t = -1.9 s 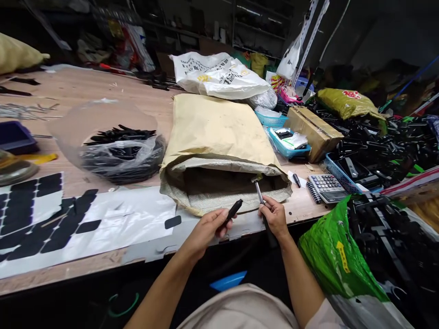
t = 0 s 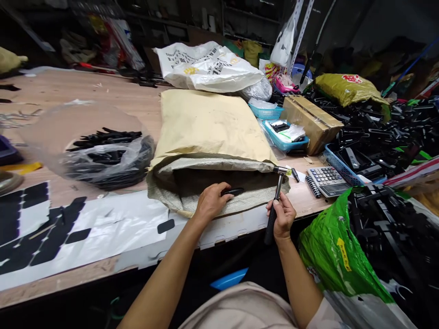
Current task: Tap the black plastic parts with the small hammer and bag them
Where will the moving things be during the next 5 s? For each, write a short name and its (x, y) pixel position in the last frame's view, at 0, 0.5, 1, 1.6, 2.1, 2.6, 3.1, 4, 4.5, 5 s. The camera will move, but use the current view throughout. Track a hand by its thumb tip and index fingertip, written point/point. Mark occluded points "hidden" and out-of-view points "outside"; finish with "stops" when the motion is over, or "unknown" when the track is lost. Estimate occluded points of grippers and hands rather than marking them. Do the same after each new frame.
small hammer with yellow tip: (276, 198) (248, 201) (243, 203) (253, 199) (257, 197) (258, 200) (255, 198) (258, 203) (251, 206) (252, 200)
black plastic part: (233, 192) (231, 193) (230, 193) (230, 193) (235, 265) hidden hidden hidden hidden hidden
left hand: (232, 195)/(232, 189) (229, 195)/(231, 191) (229, 195)/(230, 190) (229, 194)/(230, 190) (233, 265)/(237, 266) (234, 263)/(237, 258) unknown
right hand: (275, 201)/(275, 189) (250, 213)/(246, 195) (247, 217)/(242, 198) (252, 203)/(251, 191) (256, 204)/(255, 190) (256, 204)/(255, 191) (254, 205)/(253, 192) (259, 215)/(257, 199) (254, 218)/(249, 201) (254, 210)/(251, 195)

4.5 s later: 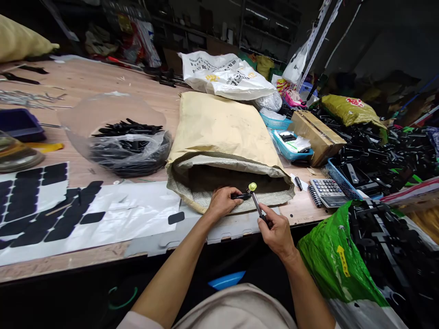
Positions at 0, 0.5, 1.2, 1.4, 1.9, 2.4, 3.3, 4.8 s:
small hammer with yellow tip: (259, 207) (259, 202) (266, 202) (266, 203) (272, 204) (272, 203) (263, 213) (268, 203)
black plastic part: (241, 196) (241, 197) (235, 267) hidden hidden hidden hidden hidden
left hand: (241, 200)/(242, 196) (241, 200)/(242, 196) (234, 269)/(236, 267) (224, 257)/(225, 250) (258, 204)/(257, 206) (251, 179)/(249, 181) (242, 202)/(242, 198) (243, 201)/(243, 197)
right hand: (260, 219)/(257, 203) (261, 212)/(258, 198) (265, 206)/(263, 194) (265, 207)/(263, 195) (271, 206)/(272, 193) (270, 207)/(272, 194) (264, 222)/(262, 208) (266, 205)/(266, 194)

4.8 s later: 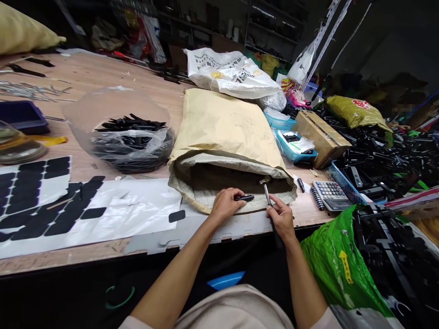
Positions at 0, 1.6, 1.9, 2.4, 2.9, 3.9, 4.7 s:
small hammer with yellow tip: (270, 204) (270, 202) (271, 204) (266, 211) (264, 211) (260, 205) (272, 204)
left hand: (244, 201)/(244, 197) (237, 181)/(230, 183) (242, 202)/(242, 199) (243, 203)/(243, 200) (243, 201)/(245, 196) (245, 201)/(245, 196) (223, 256)/(222, 255)
right hand: (268, 206)/(268, 194) (269, 207)/(268, 195) (269, 209)/(268, 196) (268, 224)/(266, 206) (266, 223)/(264, 206) (263, 218)/(260, 202) (271, 210)/(270, 197)

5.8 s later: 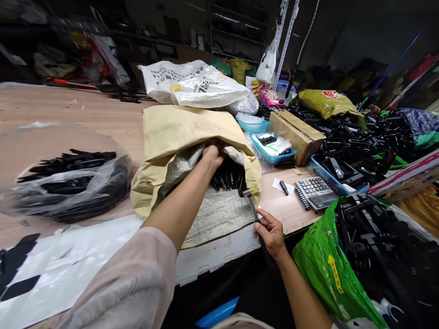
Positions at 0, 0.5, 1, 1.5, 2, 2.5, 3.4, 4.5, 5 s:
small hammer with yellow tip: (257, 218) (257, 216) (258, 217) (252, 219) (243, 233) (233, 237) (258, 217) (256, 216) (245, 221)
black plastic part: hidden hidden hidden (221, 221) (222, 219) (220, 219) (238, 274) hidden hidden
left hand: (224, 141)/(223, 136) (225, 161)/(223, 171) (237, 195)/(235, 193) (222, 225)/(224, 218) (222, 222)/(223, 219) (223, 224)/(221, 223) (235, 282)/(236, 280) (226, 210)/(226, 206) (221, 217)/(222, 213)
right hand: (256, 224)/(254, 209) (256, 222)/(255, 207) (257, 221)/(256, 206) (252, 227)/(250, 211) (247, 247)/(242, 226) (238, 252)/(231, 231) (257, 219)/(257, 205) (254, 221)/(254, 206) (247, 233)/(244, 216)

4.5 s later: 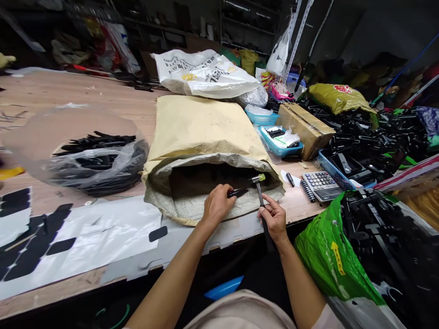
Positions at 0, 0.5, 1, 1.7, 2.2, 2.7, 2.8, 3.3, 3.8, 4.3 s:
small hammer with yellow tip: (262, 204) (252, 207) (244, 211) (259, 204) (263, 207) (264, 207) (266, 207) (268, 206) (265, 206) (251, 212)
black plastic part: (237, 193) (232, 198) (229, 198) (230, 198) (230, 247) hidden hidden hidden hidden hidden
left hand: (234, 197)/(234, 193) (229, 203)/(230, 199) (229, 203)/(230, 200) (226, 201)/(229, 202) (225, 245)/(232, 260) (219, 266)/(216, 280) (234, 271)/(231, 280) (257, 185)/(253, 185) (228, 205)/(227, 202) (229, 205)/(228, 202)
right hand: (261, 208)/(260, 194) (254, 218)/(252, 202) (248, 224)/(243, 207) (258, 205)/(257, 194) (262, 206)/(261, 194) (264, 208)/(264, 195) (266, 208)/(266, 195) (267, 206)/(269, 194) (264, 207)/(265, 194) (252, 224)/(249, 207)

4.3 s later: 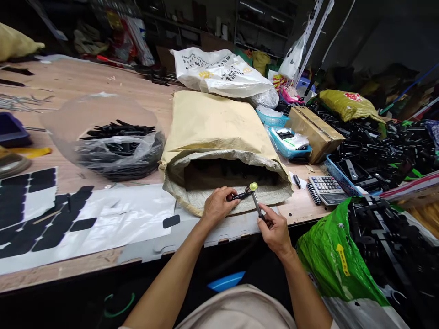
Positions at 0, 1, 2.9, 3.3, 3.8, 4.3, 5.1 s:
small hammer with yellow tip: (259, 208) (251, 208) (266, 202) (267, 203) (255, 210) (250, 211) (265, 199)
black plastic part: hidden hidden hidden (240, 197) (238, 197) (238, 197) (239, 267)
left hand: (237, 200)/(237, 197) (237, 199)/(237, 197) (228, 178)/(223, 179) (240, 200)/(239, 195) (240, 199)/(241, 195) (240, 200)/(240, 198) (236, 270)/(236, 270)
right hand: (260, 219)/(257, 203) (254, 222)/(250, 204) (265, 205)/(263, 194) (266, 208)/(264, 195) (259, 221)/(256, 205) (254, 222)/(249, 207) (264, 203)/(263, 192)

